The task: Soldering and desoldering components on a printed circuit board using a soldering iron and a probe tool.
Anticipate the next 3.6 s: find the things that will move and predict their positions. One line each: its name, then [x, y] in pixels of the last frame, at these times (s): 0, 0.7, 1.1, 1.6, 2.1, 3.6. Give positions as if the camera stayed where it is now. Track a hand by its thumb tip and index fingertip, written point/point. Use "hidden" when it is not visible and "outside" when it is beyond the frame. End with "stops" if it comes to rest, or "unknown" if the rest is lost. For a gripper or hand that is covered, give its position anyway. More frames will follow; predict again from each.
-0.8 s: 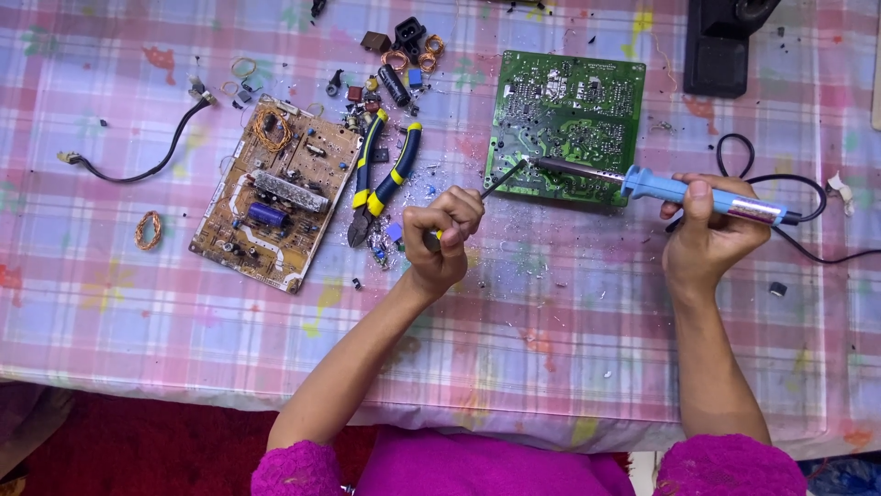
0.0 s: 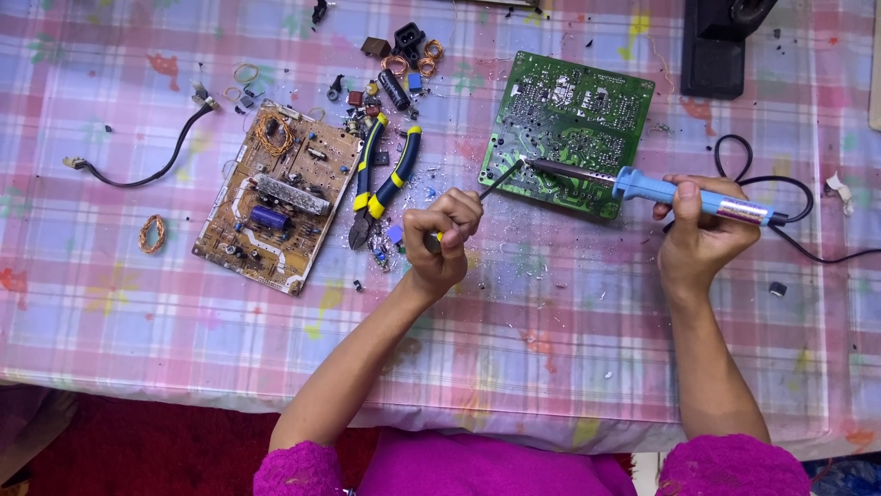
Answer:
blue soldering iron: [652, 189] [653, 190] [645, 193] [644, 193] [635, 192] [779, 78]
screwdriver probe with black and yellow handle: [480, 196] [483, 204] [484, 203] [482, 199] [481, 199] [479, 214]
left hand: [451, 225]/[447, 233] [459, 227]/[456, 239] [461, 234]/[460, 242] [464, 236]/[460, 236] [463, 237]/[459, 237] [500, 276]/[492, 262]
right hand: [686, 178]/[678, 186] [674, 176]/[675, 182] [670, 185]/[669, 192] [677, 186]/[671, 191] [668, 188]/[663, 192] [751, 106]/[796, 89]

